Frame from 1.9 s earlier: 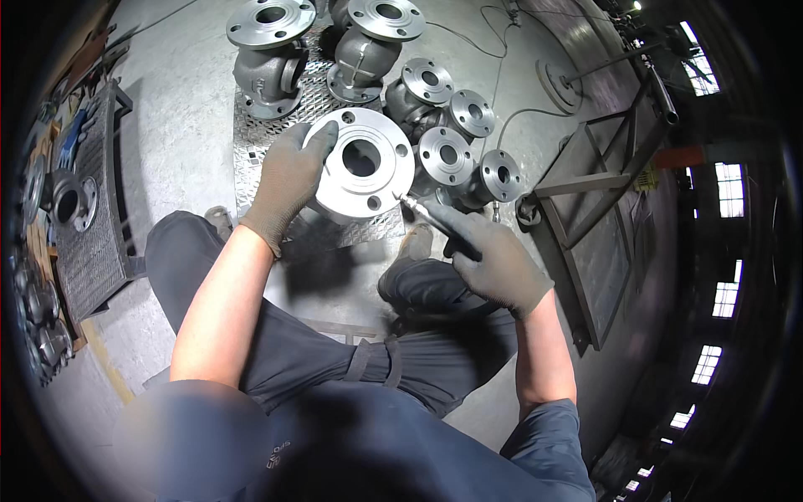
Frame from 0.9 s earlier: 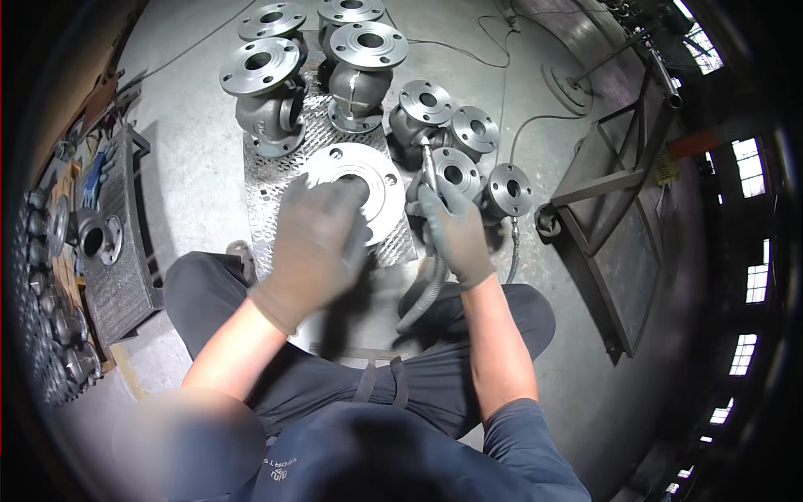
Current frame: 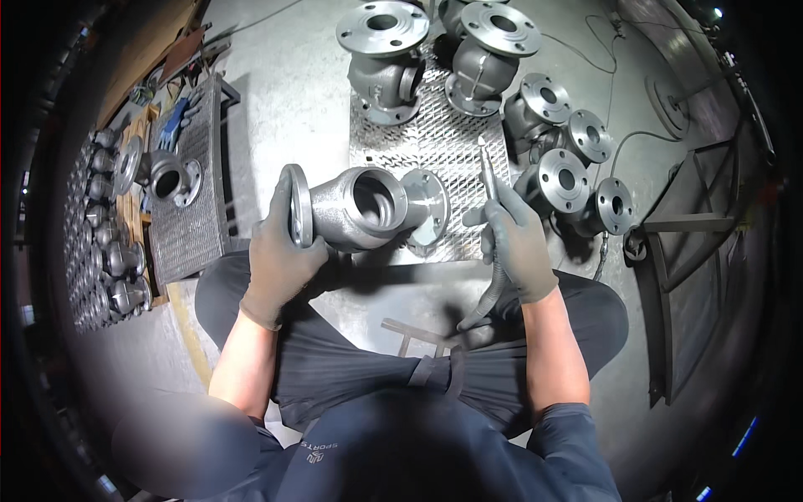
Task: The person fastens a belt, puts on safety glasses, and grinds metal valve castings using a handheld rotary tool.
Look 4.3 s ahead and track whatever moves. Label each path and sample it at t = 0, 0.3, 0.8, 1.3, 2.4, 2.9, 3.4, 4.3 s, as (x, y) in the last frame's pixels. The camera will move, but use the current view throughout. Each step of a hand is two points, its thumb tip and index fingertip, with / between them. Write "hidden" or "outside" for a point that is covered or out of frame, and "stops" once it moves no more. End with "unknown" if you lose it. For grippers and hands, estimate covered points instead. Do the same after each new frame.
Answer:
grey flanged metal valve casting: (364, 210) (367, 211) (384, 210) (387, 206) (391, 198) (399, 182) (400, 182) (406, 186)
handheld rotary grinder with air hose: (492, 191) (487, 232) (463, 251) (494, 236) (510, 233) (481, 256) (477, 255) (472, 231)
left hand: (318, 240)/(287, 170) (323, 245)/(287, 178) (368, 270)/(327, 177) (363, 254)/(345, 171) (355, 233)/(353, 144) (326, 186)/(351, 113) (330, 188)/(360, 115) (403, 212)/(364, 131)
right hand: (491, 205)/(482, 181) (485, 245)/(488, 212) (469, 263)/(465, 227) (500, 246)/(483, 217) (507, 251)/(500, 227) (482, 262)/(471, 244) (478, 261)/(464, 243) (471, 244)/(468, 214)

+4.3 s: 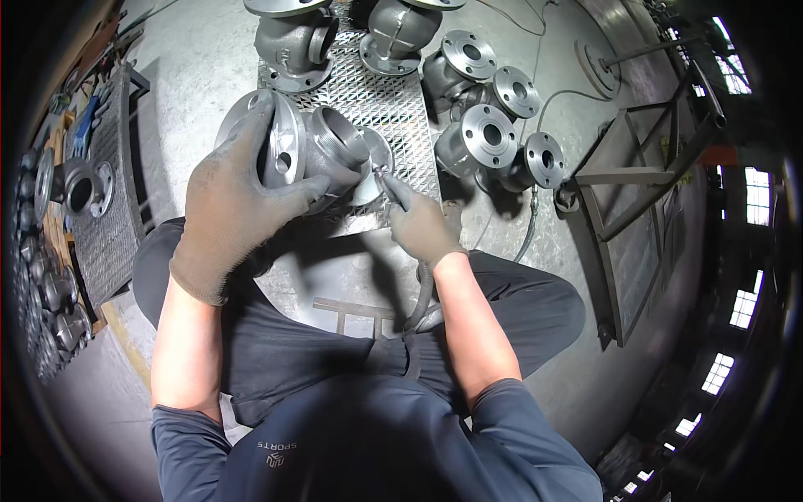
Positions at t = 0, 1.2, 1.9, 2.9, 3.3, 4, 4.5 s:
grey flanged metal valve casting: (316, 153) (314, 148) (307, 145) (310, 147) (313, 144) (297, 137) (301, 140)
handheld rotary grinder with air hose: (395, 196) (398, 192) (414, 180) (418, 195) (416, 195) (412, 165) (368, 174)
left hand: (315, 183)/(267, 97) (320, 162)/(263, 91) (313, 161)/(269, 90) (319, 161)/(274, 89) (324, 154)/(273, 83) (285, 167)/(249, 90) (279, 176)/(237, 103)
right hand: (395, 210)/(389, 178) (403, 204)/(385, 177) (425, 186)/(392, 174) (421, 204)/(396, 185) (415, 208)/(396, 183) (415, 171)/(402, 144) (372, 184)/(368, 152)

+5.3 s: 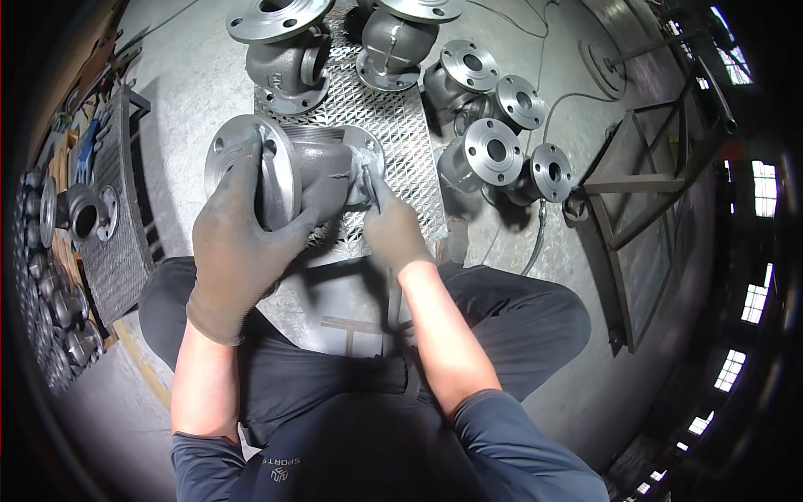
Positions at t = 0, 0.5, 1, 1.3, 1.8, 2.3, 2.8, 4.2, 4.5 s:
handheld rotary grinder with air hose: (375, 192) (391, 187) (394, 192) (396, 191) (400, 188) (411, 196) (411, 199) (397, 206) (387, 211)
right hand: (377, 212)/(375, 174) (393, 201)/(386, 169) (397, 204)/(385, 169) (403, 202)/(380, 175) (404, 194)/(384, 170) (419, 198)/(397, 175) (411, 207)/(388, 184) (398, 215)/(380, 182) (393, 219)/(380, 184)

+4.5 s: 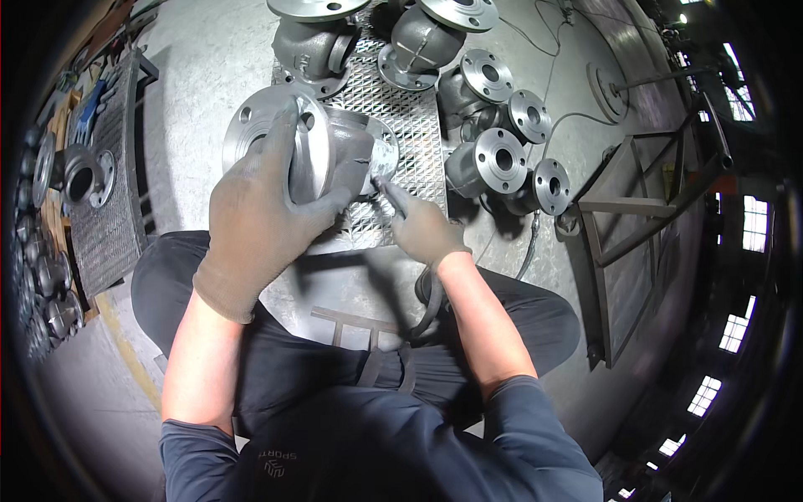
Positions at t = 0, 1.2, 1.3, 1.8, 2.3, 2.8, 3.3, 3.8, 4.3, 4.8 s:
grey flanged metal valve casting: (327, 152) (316, 161) (312, 160) (307, 179) (304, 184) (288, 186) stops
handheld rotary grinder with air hose: (397, 206) (394, 180) (392, 180) (395, 217) (376, 210) (359, 213) (347, 217) (355, 211) (359, 207) (367, 205)
left hand: (334, 190)/(293, 102) (281, 224)/(273, 130) (279, 222)/(268, 128) (282, 176)/(227, 114) (283, 188)/(227, 126) (246, 191)/(198, 138) (216, 195)/(184, 149) (217, 198)/(184, 150) (230, 195)/(191, 145) (227, 195)/(193, 147)
right hand: (402, 214)/(392, 179) (396, 194)/(388, 161) (394, 193)/(386, 160) (394, 228)/(390, 196) (378, 224)/(371, 193) (361, 228)/(360, 195) (350, 235)/(352, 195) (358, 228)/(356, 187) (362, 219)/(358, 184) (369, 212)/(356, 180)

